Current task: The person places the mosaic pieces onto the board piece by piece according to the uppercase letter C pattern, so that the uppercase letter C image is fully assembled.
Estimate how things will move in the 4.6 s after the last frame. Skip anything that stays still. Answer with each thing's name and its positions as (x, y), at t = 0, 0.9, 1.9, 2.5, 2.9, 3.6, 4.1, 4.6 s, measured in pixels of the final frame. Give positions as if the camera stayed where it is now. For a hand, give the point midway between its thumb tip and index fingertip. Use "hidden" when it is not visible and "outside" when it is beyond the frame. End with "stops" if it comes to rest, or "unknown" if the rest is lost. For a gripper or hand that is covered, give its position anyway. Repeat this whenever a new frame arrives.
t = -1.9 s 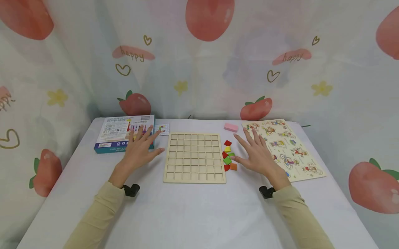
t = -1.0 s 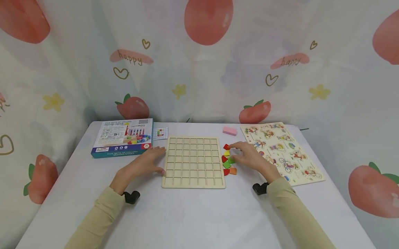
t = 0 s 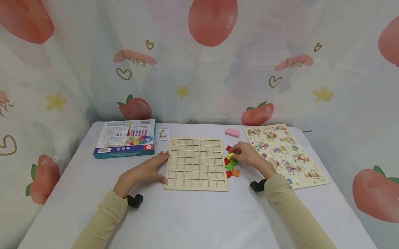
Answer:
yellow quarter-circle tile: (231, 155) (213, 148) (204, 148) stops
right hand: (236, 156) (220, 147) (211, 147) (215, 147) (225, 149) (238, 153) (239, 149) (235, 148)

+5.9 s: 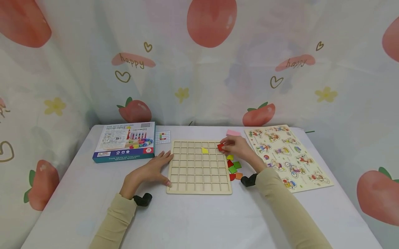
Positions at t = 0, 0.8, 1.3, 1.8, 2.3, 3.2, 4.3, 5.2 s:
red square tile: (221, 147) (205, 148) (199, 149) stops
yellow quarter-circle tile: (230, 157) (230, 157) (230, 157) (230, 157) (230, 157) (230, 157) (230, 156) (219, 153)
right hand: (229, 146) (213, 147) (207, 148) (206, 149) (209, 148) (232, 151) (237, 156) (226, 151)

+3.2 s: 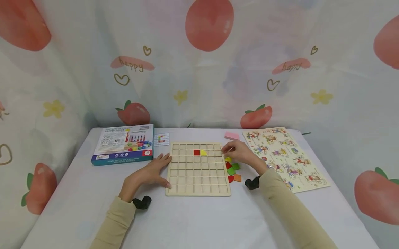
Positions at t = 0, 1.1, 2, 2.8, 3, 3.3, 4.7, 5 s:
yellow quarter-circle tile: (228, 159) (228, 158) (217, 154) (199, 151) (197, 150) (191, 151) stops
right hand: (230, 153) (236, 158) (224, 152) (207, 149) (204, 149) (199, 150) (219, 150) (231, 156)

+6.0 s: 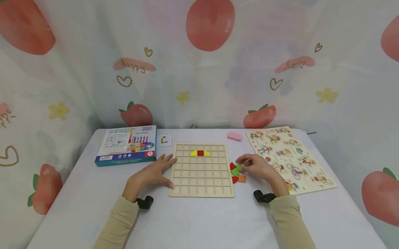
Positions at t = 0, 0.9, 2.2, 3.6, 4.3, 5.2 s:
green square tile: (239, 167) (241, 170) (219, 159) (194, 158) stops
right hand: (245, 165) (246, 168) (227, 156) (202, 158) (206, 158) (233, 161)

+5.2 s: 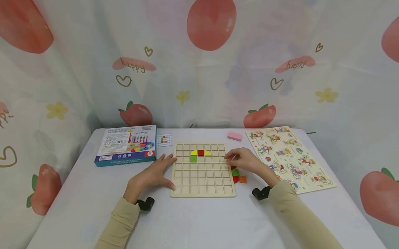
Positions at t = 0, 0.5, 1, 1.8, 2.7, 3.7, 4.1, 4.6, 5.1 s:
green square tile: (235, 172) (235, 172) (235, 173) (235, 172) (236, 171) (225, 170) (214, 166) (201, 164) (195, 164)
right hand: (233, 161) (244, 168) (242, 171) (242, 171) (242, 171) (230, 166) (222, 164) (211, 163) (203, 164)

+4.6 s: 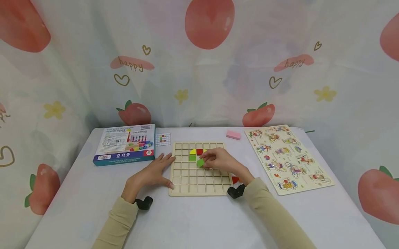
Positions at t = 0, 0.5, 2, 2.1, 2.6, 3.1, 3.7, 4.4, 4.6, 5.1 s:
green square tile: (200, 163) (194, 163) stops
red quarter-circle tile: (231, 163) (231, 163) (231, 163) (231, 163) (231, 163) (231, 163) (232, 163) (227, 160) (224, 161) (214, 164)
right hand: (210, 162) (202, 163) (224, 164) (228, 164) (240, 163) (240, 162) (238, 163) (234, 161) (231, 162) (221, 164)

